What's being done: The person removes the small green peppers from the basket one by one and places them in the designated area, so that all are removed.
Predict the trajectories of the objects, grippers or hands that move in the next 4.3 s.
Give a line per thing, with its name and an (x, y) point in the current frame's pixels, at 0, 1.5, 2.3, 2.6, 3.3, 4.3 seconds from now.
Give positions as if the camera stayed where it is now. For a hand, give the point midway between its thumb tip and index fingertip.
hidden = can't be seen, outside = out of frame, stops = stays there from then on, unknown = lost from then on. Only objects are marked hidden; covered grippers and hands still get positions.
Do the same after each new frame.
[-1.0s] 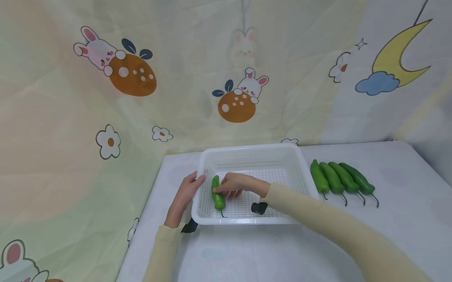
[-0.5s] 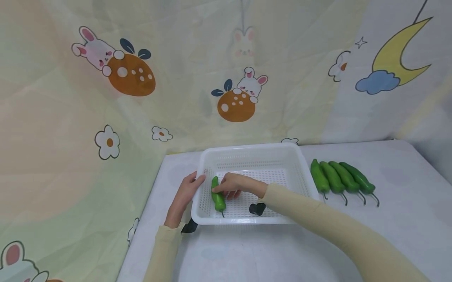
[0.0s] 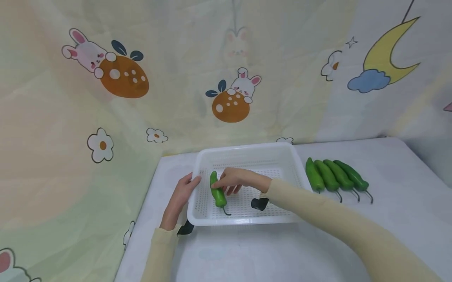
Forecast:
small green pepper: (217, 190) (248, 183) (264, 183) (275, 180) (296, 176) (337, 175)
right hand: (217, 191) (249, 184) (265, 182) (275, 180) (299, 174) (342, 170)

